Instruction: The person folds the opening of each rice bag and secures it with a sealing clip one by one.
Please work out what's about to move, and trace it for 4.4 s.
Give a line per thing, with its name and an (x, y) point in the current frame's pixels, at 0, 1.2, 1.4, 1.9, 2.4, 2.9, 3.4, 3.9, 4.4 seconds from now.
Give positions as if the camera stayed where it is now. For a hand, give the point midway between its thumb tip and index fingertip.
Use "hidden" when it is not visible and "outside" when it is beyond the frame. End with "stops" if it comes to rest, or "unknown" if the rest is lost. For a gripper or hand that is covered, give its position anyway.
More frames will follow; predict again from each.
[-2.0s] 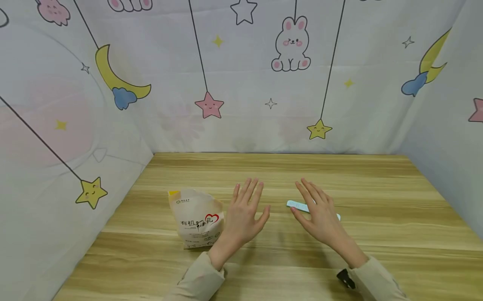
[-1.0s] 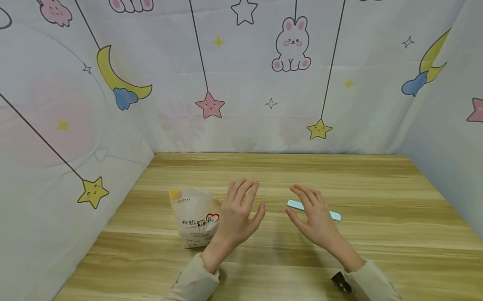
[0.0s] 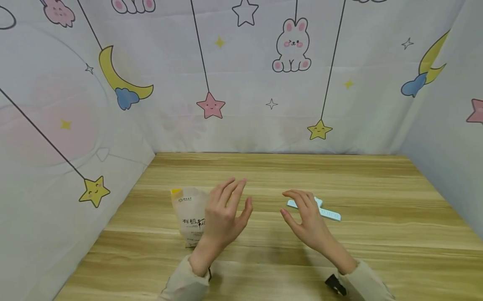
left hand: (244, 187) (221, 184) (218, 184) (213, 184) (209, 184) (204, 184) (200, 185) stops
right hand: (277, 202) (266, 200) (263, 199) (256, 198) (248, 197) (242, 196) (235, 196) (229, 196) (224, 196)

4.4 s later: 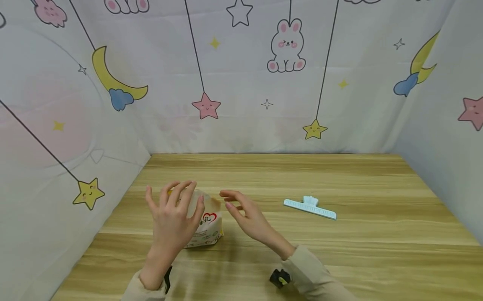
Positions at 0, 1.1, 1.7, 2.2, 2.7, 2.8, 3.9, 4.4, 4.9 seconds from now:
right hand: (220, 196) (214, 197) (210, 194) (209, 196) (209, 197) (209, 197) stops

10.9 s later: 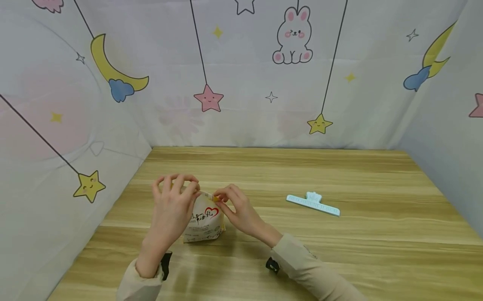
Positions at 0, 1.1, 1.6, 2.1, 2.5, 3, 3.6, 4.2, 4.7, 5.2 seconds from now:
right hand: (211, 198) (217, 198) (221, 197) (226, 201) (233, 201) (239, 201) (250, 199) (261, 197) (269, 195) (277, 194)

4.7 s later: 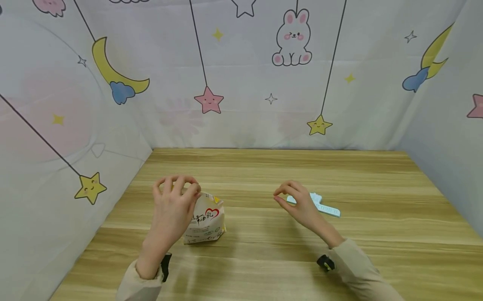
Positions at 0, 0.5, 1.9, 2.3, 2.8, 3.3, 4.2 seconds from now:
light blue sealing clip: (318, 206) (318, 206) (318, 206) (318, 206) (318, 206) (318, 206) (306, 203)
right hand: (270, 196) (277, 195) (293, 195) (296, 195) (298, 195) (300, 195) (304, 199)

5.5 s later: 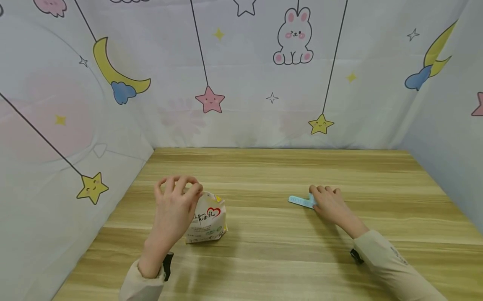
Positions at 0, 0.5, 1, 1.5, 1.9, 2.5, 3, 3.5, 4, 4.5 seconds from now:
light blue sealing clip: (309, 202) (308, 204) (308, 205) (307, 204) (305, 202) (301, 197) (297, 194) (292, 193) (288, 190) (285, 189)
right hand: (306, 199) (306, 197) (303, 197) (304, 200) (302, 199) (297, 195) (292, 193) (288, 191) (284, 189) (281, 189)

